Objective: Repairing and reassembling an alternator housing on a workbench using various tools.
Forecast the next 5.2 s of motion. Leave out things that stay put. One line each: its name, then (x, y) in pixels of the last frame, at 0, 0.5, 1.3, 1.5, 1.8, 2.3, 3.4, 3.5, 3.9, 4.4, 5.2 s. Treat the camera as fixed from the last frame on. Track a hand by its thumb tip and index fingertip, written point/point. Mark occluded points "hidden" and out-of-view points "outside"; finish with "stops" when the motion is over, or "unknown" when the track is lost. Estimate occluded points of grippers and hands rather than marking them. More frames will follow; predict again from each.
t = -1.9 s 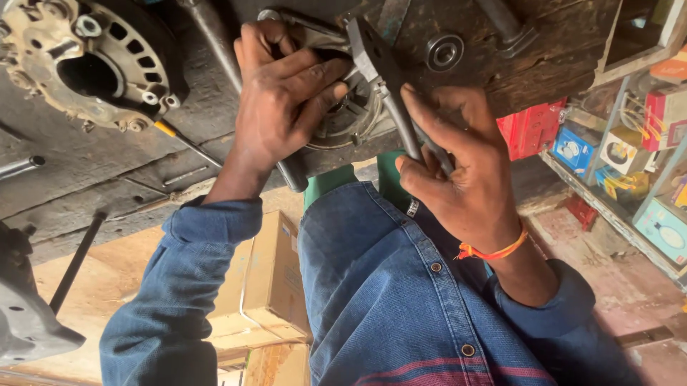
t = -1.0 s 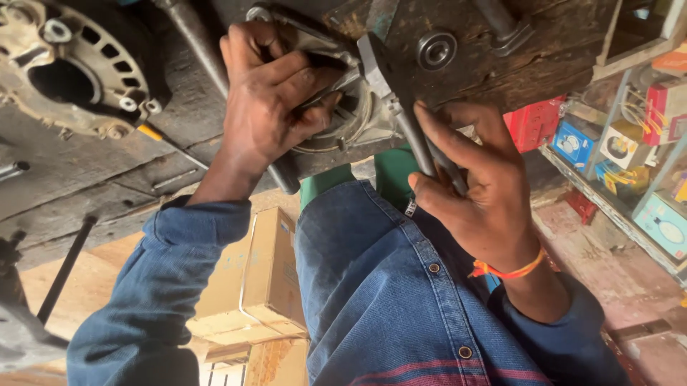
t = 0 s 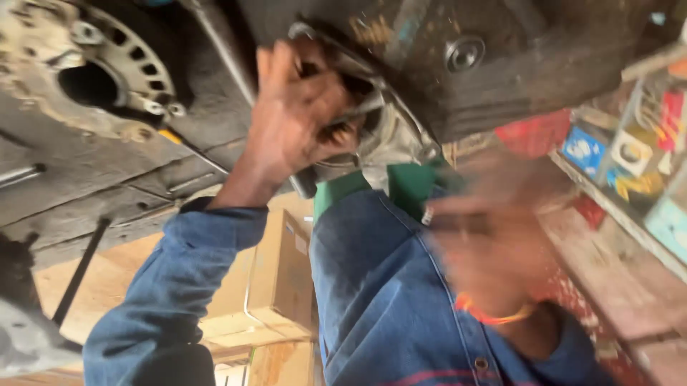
large steel pliers: (471, 104) (449, 121) (498, 45) (493, 37) (476, 48) (478, 54) (409, 122) (418, 138) (546, 139) (514, 96) (419, 20)
short steel punch: (360, 107) (338, 79) (354, 42) (349, 39) (361, 51) (359, 65) (360, 83) (349, 89) (345, 74) (354, 64) (334, 86)
spoked alternator end housing with mounting ears: (354, 113) (337, 98) (352, 69) (356, 63) (356, 71) (351, 85) (340, 88) (331, 92) (335, 82) (349, 68) (386, 84)
left hand: (349, 130)/(343, 102) (332, 97)/(326, 71) (352, 66)/(336, 52) (358, 62)/(337, 42) (354, 66)/(344, 42) (357, 73)/(348, 47) (334, 101)/(345, 66) (332, 97)/(340, 65) (328, 84)/(334, 53) (337, 75)/(341, 48) (358, 93)/(354, 63)
right hand: (410, 222)/(430, 149) (432, 176)/(476, 101) (489, 126)/(522, 28) (481, 117)/(526, 29) (471, 125)/(504, 42) (471, 125)/(504, 37) (437, 222)/(438, 146) (472, 217)/(468, 153) (426, 189)/(432, 126) (503, 175)/(539, 81) (442, 77)/outside

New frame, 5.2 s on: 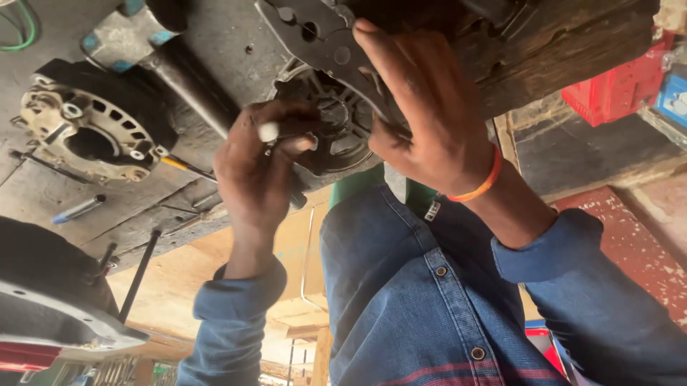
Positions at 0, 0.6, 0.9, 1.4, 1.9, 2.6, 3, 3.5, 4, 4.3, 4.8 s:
large steel pliers: (343, 59) (376, 99) (368, 110) (411, 139) (368, 126) (572, 199) (457, 79) (391, 128) (566, 162) (479, 149) (376, 70)
short steel punch: (275, 132) (300, 127) (289, 124) (308, 118) (329, 113) (336, 108) (338, 124) (333, 117) (320, 129) (312, 136) (304, 169)
spoked alternator end housing with mounting ears: (331, 120) (317, 115) (313, 117) (311, 114) (316, 109) (319, 101) (317, 115) (309, 115) (330, 128) (323, 121) (319, 133)
left hand: (302, 133)/(292, 106) (306, 126)/(294, 106) (304, 124)/(280, 103) (319, 120)/(298, 99) (322, 122)/(316, 99) (323, 117)/(319, 94) (324, 135)/(326, 110) (324, 124)/(319, 101) (325, 149)/(329, 127) (313, 139)/(307, 122) (318, 178)/(306, 161)
right hand: (392, 104)/(380, 33) (395, 158)/(407, 87) (383, 168)/(396, 98) (422, 224)/(430, 135) (431, 179)/(396, 121) (426, 188)/(418, 164) (459, 166)/(488, 87) (430, 179)/(414, 113) (464, 205)/(478, 161) (463, 186)/(490, 131) (366, 135)/(392, 69)

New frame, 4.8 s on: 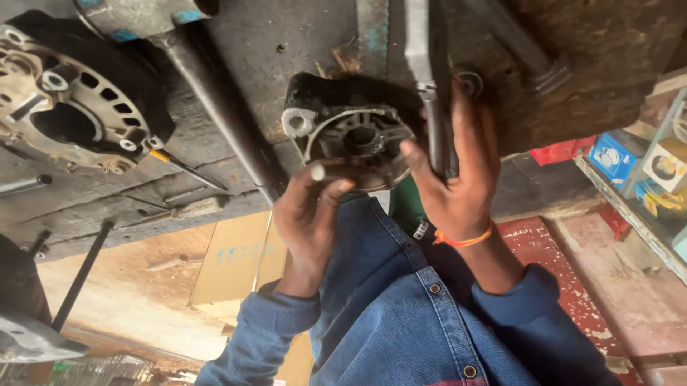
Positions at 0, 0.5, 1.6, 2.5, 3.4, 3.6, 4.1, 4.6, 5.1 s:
large steel pliers: (432, 86) (410, 101) (399, 100) (416, 87) (406, 91) (406, 90) (394, 94) (394, 89) (423, 137)
short steel punch: (331, 172) (371, 140) (385, 127) (385, 136) (373, 137) (370, 140) (363, 139) (367, 138) (375, 143)
spoked alternator end housing with mounting ears: (356, 137) (362, 138) (362, 133) (362, 134) (355, 131) (351, 133) (343, 133) (344, 132) (354, 134)
left hand: (344, 182)/(334, 163) (356, 156)/(362, 128) (359, 137)/(369, 112) (366, 146)/(371, 127) (373, 138)/(361, 123) (376, 139)/(361, 124) (366, 136)/(357, 125) (370, 136)/(358, 123) (368, 142)/(362, 127)
right hand: (404, 146)/(452, 88) (424, 133)/(435, 84) (418, 134)/(435, 83) (424, 133)/(447, 81) (428, 132)/(430, 89) (423, 133)/(426, 89) (420, 130)/(411, 91) (418, 125)/(408, 88) (448, 160)/(447, 123)

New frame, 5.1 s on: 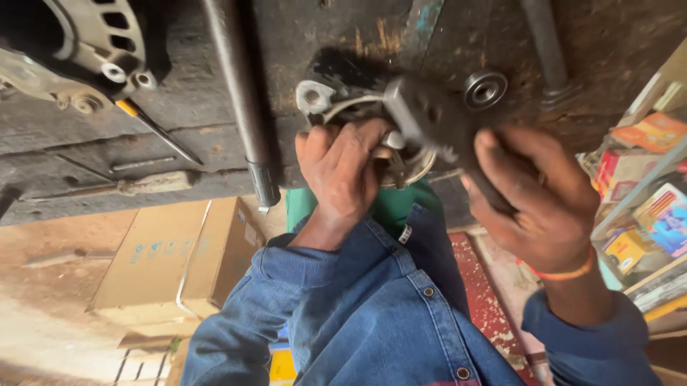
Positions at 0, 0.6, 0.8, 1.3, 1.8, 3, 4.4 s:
large steel pliers: (453, 139) (554, 129) (647, 114) (492, 155) (547, 159) (424, 61) (431, 61)
short steel punch: (393, 140) (404, 155) (399, 143) (393, 139) (406, 162) (394, 115) (412, 108)
spoked alternator end housing with mounting ears: (370, 129) (376, 139) (377, 133) (373, 132) (384, 148) (391, 105) (389, 109)
left hand: (384, 139)/(382, 122) (380, 146)/(393, 124) (379, 150)/(389, 130) (387, 143)/(383, 124) (383, 147)/(395, 130) (381, 122)/(396, 86) (393, 121)/(405, 86)
right hand: (471, 166)/(490, 128) (515, 207)/(530, 178) (568, 196)/(608, 157) (511, 202)/(535, 140) (510, 221)/(537, 169) (468, 93)/(480, 42) (464, 102)/(485, 48)

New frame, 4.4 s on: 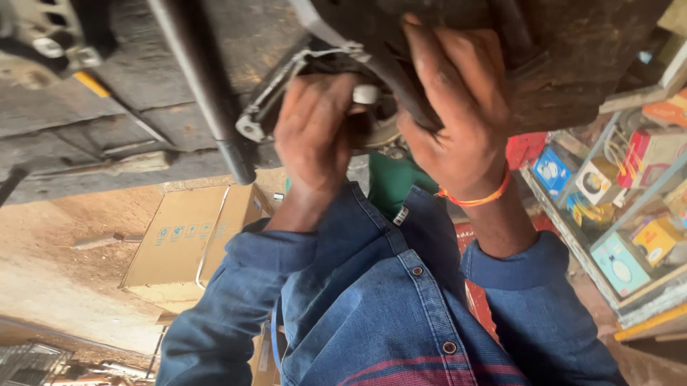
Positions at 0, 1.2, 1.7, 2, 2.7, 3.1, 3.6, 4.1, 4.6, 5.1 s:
large steel pliers: (370, 45) (432, 90) (421, 67) (419, 76) (638, 105) (506, 105) (472, 111) (461, 117) (477, 127) (415, 155)
short steel punch: (365, 95) (383, 105) (377, 106) (376, 105) (388, 108) (391, 104) (392, 110) (394, 112) (376, 125) (357, 140)
spoked alternator end housing with mounting ears: (338, 96) (339, 103) (339, 104) (338, 106) (346, 104) (349, 101) (346, 103) (349, 105) (346, 114) (338, 152)
left hand: (350, 109)/(353, 73) (358, 121)/(360, 81) (354, 127)/(359, 86) (352, 124)/(357, 86) (358, 135)/(367, 102) (362, 118)/(372, 82) (364, 123)/(375, 89) (367, 126)/(380, 93) (363, 138)/(378, 105) (342, 155)/(352, 127)
right hand: (414, 86)/(415, 27) (412, 140)/(447, 71) (402, 132)/(444, 65) (410, 135)/(456, 65) (468, 184)/(501, 129) (495, 162)/(539, 98) (484, 161)/(506, 95) (478, 166)/(493, 101) (470, 210)/(493, 177) (379, 198)/(425, 161)

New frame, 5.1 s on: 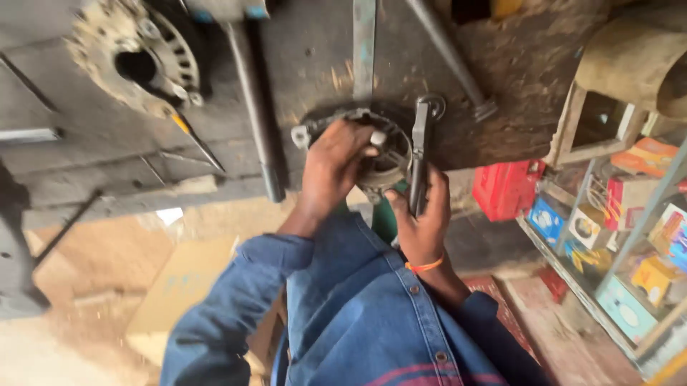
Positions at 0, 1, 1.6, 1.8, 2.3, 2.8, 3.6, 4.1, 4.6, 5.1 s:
large steel pliers: (419, 155) (362, 153) (380, 126) (359, 134) (357, 128) (355, 127) (356, 113) (353, 119) (346, 137) (447, 131)
short steel punch: (377, 139) (367, 202) (308, 147) (317, 148) (325, 155) (325, 147) (325, 148) (310, 137) (320, 141) (327, 157)
spoked alternator end housing with mounting ears: (363, 152) (374, 213) (326, 160) (330, 163) (331, 168) (332, 167) (321, 151) (315, 147) (314, 151) (328, 167)
left hand: (366, 152)/(373, 129) (363, 202)/(358, 188) (309, 160)/(301, 143) (317, 159)/(309, 145) (319, 171)/(313, 148) (322, 166)/(316, 141) (315, 158)/(310, 137) (313, 148)/(301, 133) (320, 152)/(308, 136) (329, 170)/(320, 153)
right hand: (393, 189)/(426, 160) (388, 181)/(374, 137) (365, 164)/(395, 125) (363, 167)/(385, 129) (369, 160)/(374, 124) (370, 160)/(374, 124) (350, 162)/(367, 117) (350, 162)/(358, 122) (364, 170)/(356, 136) (439, 187)/(447, 158)

